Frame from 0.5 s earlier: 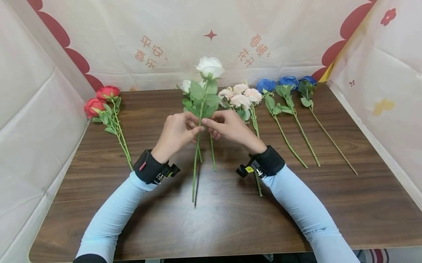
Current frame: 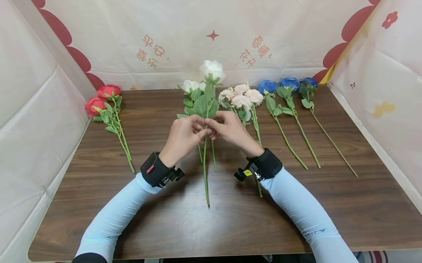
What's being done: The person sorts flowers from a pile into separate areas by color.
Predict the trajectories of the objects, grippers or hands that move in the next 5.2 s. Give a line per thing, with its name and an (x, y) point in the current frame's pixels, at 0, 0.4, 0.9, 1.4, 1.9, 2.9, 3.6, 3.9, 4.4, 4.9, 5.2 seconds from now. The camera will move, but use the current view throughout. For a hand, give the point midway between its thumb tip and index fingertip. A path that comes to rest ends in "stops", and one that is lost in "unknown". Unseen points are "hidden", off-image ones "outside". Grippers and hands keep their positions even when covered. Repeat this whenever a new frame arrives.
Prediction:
white rose: (207, 121) (208, 119) (208, 118) (211, 117) (203, 110) (199, 111) stops
left hand: (215, 128) (215, 127) (214, 129) (205, 122) (164, 99) (165, 99) (175, 104) (185, 110) (167, 107) (125, 118) (122, 122)
right hand: (213, 123) (215, 124) (215, 124) (218, 122) (211, 113) (209, 115) (215, 116) (220, 121) (221, 123) (217, 125) (214, 127)

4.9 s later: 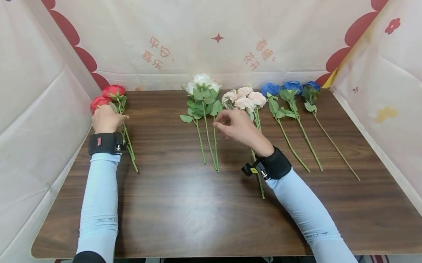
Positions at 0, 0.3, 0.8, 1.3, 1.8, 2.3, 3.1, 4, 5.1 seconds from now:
red rose: (121, 113) (121, 113) (123, 115) (124, 114) (127, 105) (137, 100) (183, 101) (218, 113) (211, 120)
left hand: (130, 117) (127, 122) (129, 122) (128, 120) (132, 112) (141, 111) (190, 112) (224, 132) (192, 103)

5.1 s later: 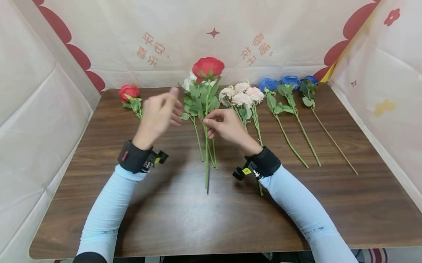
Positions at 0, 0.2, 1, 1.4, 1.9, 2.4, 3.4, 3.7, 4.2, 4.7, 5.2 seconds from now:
red rose: (206, 117) (190, 116) (172, 115) stops
red rose: (140, 115) (140, 115) (140, 115) (140, 115) (140, 115) (140, 115) (140, 115) (140, 115) (137, 118) (137, 119) (131, 116)
left hand: (187, 99) (157, 87) (117, 78) (117, 78) (123, 80) (139, 84) (168, 104) (147, 108) (149, 122) (148, 123) (143, 120)
right hand: (210, 121) (193, 121) (177, 115) (175, 115) (176, 115) (189, 111) (224, 115) stops

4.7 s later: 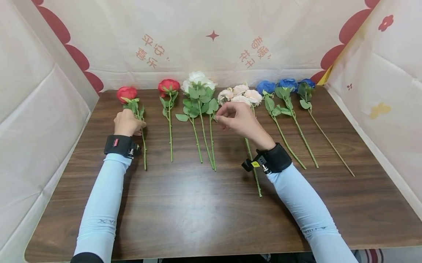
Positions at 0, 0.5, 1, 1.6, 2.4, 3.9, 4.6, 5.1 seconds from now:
red rose: (140, 122) (135, 120) (131, 107) (166, 107) (209, 120) (211, 117) (179, 119) (145, 119)
left hand: (147, 124) (142, 122) (139, 109) (172, 109) (216, 127) (217, 128) (142, 86) (137, 82)
right hand: (223, 119) (222, 119) (223, 119) (222, 120) (217, 119) (218, 120) (186, 118) (153, 113)

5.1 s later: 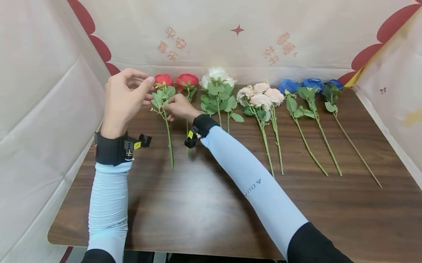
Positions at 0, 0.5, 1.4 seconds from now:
left hand: (160, 78) (165, 79) (173, 83)
right hand: (172, 109) (173, 105) (184, 111)

